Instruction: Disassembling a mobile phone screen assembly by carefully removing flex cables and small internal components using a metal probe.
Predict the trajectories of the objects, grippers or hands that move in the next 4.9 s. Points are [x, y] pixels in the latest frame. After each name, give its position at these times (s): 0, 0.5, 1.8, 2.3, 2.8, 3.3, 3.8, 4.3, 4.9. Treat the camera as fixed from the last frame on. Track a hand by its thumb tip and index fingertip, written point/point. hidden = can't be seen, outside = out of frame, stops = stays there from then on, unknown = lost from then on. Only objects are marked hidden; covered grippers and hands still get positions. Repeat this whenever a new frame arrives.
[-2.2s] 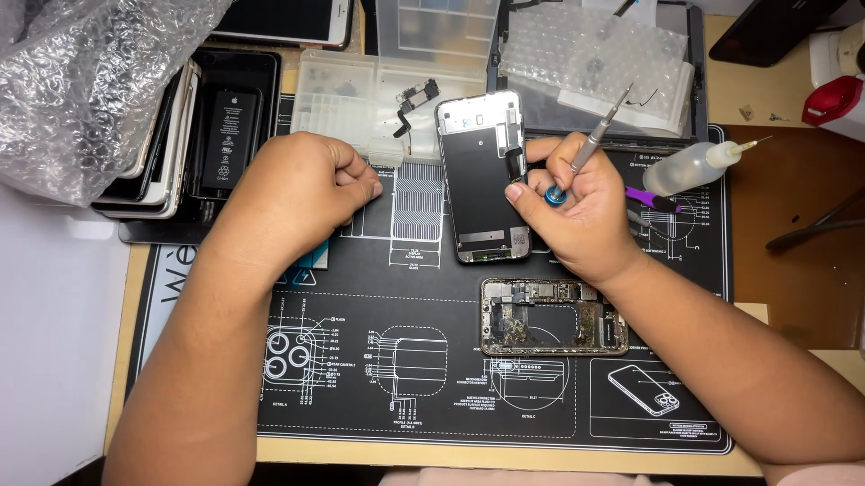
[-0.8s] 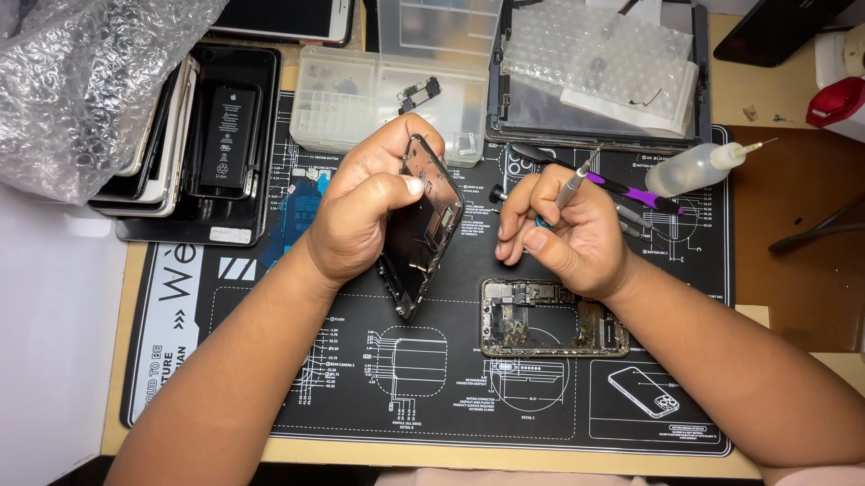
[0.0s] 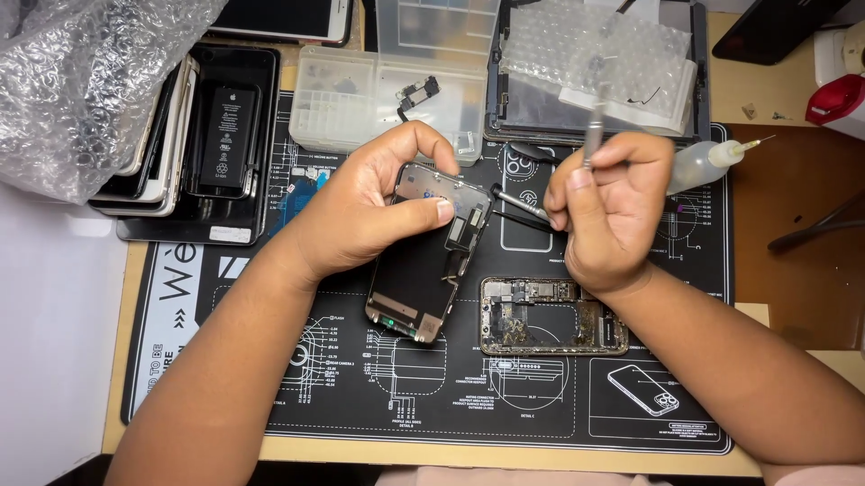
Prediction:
black phone screen assembly: [427, 254] [442, 283] [456, 266] [456, 266] [456, 266] [458, 264] [459, 264] [456, 265] [452, 268]
silver precision screwdriver with blue cap: [593, 139] [611, 162] [586, 150] [586, 150] [591, 151] [590, 147] [590, 143] [583, 148] [577, 150]
left hand: [449, 206]/[447, 177] [485, 247]/[487, 231] [488, 212]/[504, 198] [487, 214]/[504, 199] [487, 212]/[504, 199] [491, 211]/[500, 193] [494, 204]/[503, 189] [492, 207]/[501, 195] [490, 210]/[498, 198]
right hand: [581, 172]/[604, 166] [622, 164]/[606, 147] [563, 154]/[656, 90] [562, 155]/[655, 90] [557, 155]/[664, 92] [565, 158]/[661, 86] [562, 153]/[659, 84] [572, 160]/[646, 85] [565, 162]/[639, 92]

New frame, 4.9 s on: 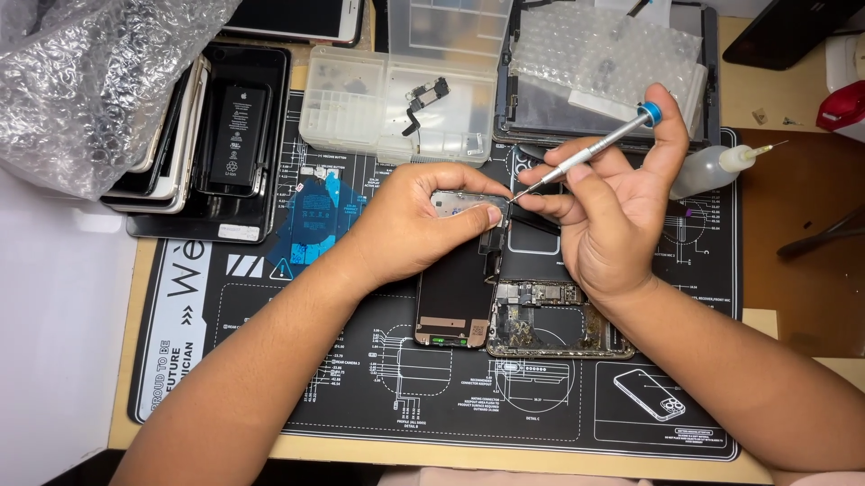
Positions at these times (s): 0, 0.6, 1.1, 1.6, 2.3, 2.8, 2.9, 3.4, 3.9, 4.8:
black phone screen assembly: [461, 269] [459, 268] [461, 266] [457, 265] [458, 254] [461, 258] [460, 256] [489, 209] [525, 172] [533, 161]
silver precision screwdriver with blue cap: [588, 153] [584, 153] [585, 150] [586, 151] [552, 201] [554, 202] [557, 200] [603, 177] [642, 176] [650, 174]
left hand: [500, 211]/[508, 199] [498, 212]/[509, 199] [501, 213]/[499, 187] [502, 199]/[497, 200] [483, 166]/[484, 171] [489, 177]/[487, 183] [492, 181]/[492, 185] [428, 116]/[428, 126] [424, 183]/[420, 181] [415, 202]/[424, 191]
right hand: [576, 164]/[651, 95] [569, 161]/[647, 94] [566, 156]/[648, 94] [564, 156]/[647, 99] [501, 226]/[548, 213] [504, 213]/[550, 214] [503, 213]/[549, 208] [559, 204]/[602, 170] [604, 187]/[649, 164] [611, 178]/[653, 160]

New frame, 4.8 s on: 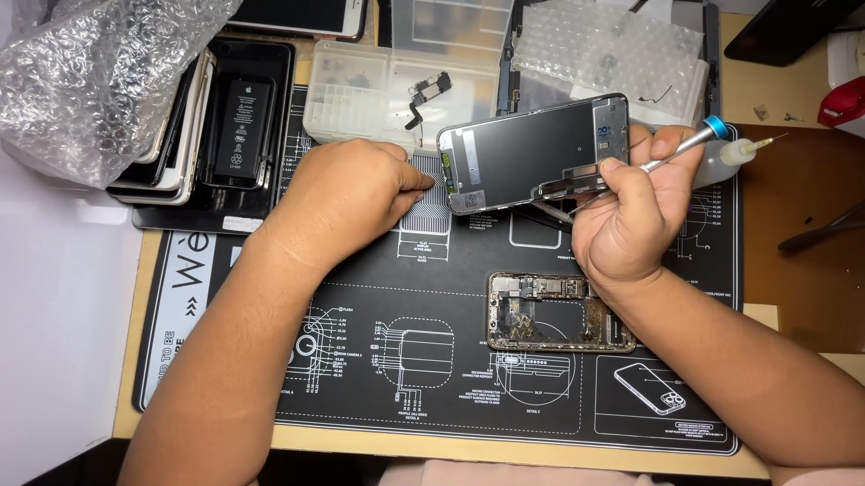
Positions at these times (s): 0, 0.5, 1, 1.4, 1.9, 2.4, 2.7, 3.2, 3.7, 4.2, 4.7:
black phone screen assembly: [534, 154] [536, 150] [517, 142] [474, 124] [433, 115] [407, 90] [382, 75] [370, 63] [368, 73] stops
silver precision screwdriver with blue cap: [650, 166] [652, 166] [627, 165] [591, 173] [574, 192] [572, 176] [522, 179] [522, 188] [513, 175] stops
left hand: [418, 195]/[427, 185] [420, 147]/[417, 156] [487, 186]/[466, 124] [450, 134]/[441, 102] [437, 128]/[412, 79] [422, 129]/[358, 48] [396, 118]/[377, 49] [424, 119]/[335, 30] [430, 128]/[355, 71] stops
right hand: [612, 170]/[653, 153] [613, 168]/[655, 152] [581, 166]/[628, 155] [527, 193]/[583, 169] [591, 154]/[568, 187] [587, 153]/[568, 169] [541, 185]/[544, 180] [524, 198]/[531, 186] [513, 187]/[506, 166] stops

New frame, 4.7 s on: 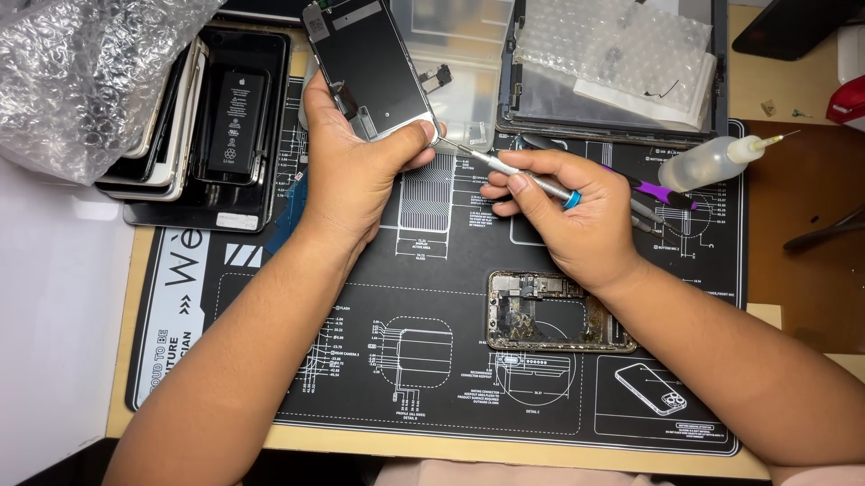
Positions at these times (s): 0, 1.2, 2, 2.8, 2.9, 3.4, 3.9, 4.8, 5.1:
left hand: [430, 124]/[356, 61] [428, 123]/[356, 62] [432, 131]/[362, 60] [435, 132]/[371, 71] [434, 132]/[372, 68] [435, 132]/[368, 67] [432, 126]/[364, 61] [405, 113]/[362, 60] [406, 114]/[359, 63]
right hand: [513, 180]/[502, 160] [511, 177]/[500, 161] [509, 186]/[496, 163] [502, 200]/[497, 175] [517, 189]/[501, 162] [509, 190]/[507, 162] [510, 193]/[513, 151] [514, 184]/[516, 152] [521, 178]/[519, 153]

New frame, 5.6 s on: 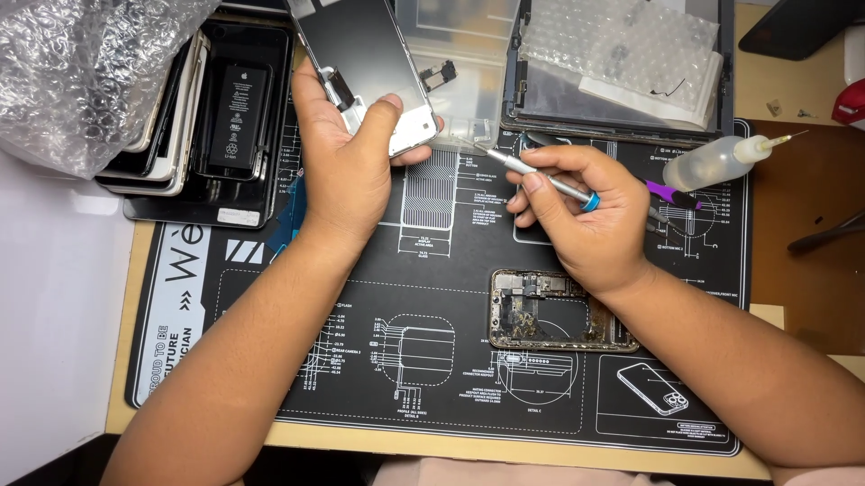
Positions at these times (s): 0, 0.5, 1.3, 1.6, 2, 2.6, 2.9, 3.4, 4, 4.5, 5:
black phone screen assembly: [361, 65] [343, 63] [350, 61] [350, 60] [350, 60] [349, 61] [372, 64] [423, 95] stops
silver precision screwdriver with blue cap: [530, 171] [493, 206] [494, 211] [471, 204] [470, 204] [470, 204] [508, 180] [517, 202] stops
left hand: [392, 100]/[344, 47] [371, 98]/[311, 36] [382, 100]/[324, 41] [382, 100]/[324, 42] [382, 99]/[328, 43] [394, 91]/[324, 36] [411, 104]/[369, 49] [434, 169]/[424, 65] stops
right hand: [526, 180]/[526, 159] [492, 210]/[481, 203] [489, 216]/[478, 208] [484, 231]/[459, 192] [470, 237]/[439, 185] [491, 227]/[471, 181] [515, 188]/[512, 172] [523, 203]/[518, 193] [516, 199]/[507, 191] stops

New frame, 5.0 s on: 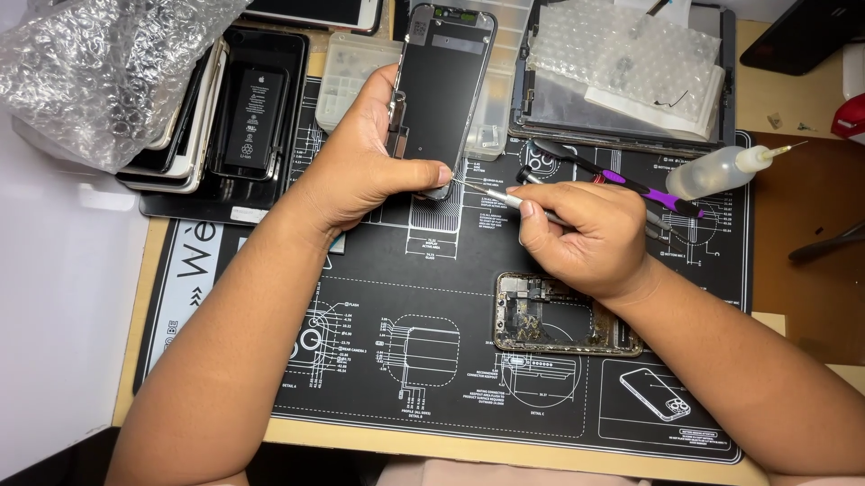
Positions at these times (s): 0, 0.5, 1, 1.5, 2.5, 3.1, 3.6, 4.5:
right hand: [526, 201]/[513, 196] [529, 197]/[514, 196] [533, 195]/[519, 196] [529, 197]/[515, 194] [515, 197]/[512, 191] [506, 209]/[506, 193] [517, 201]/[511, 190] [506, 201]/[507, 186]

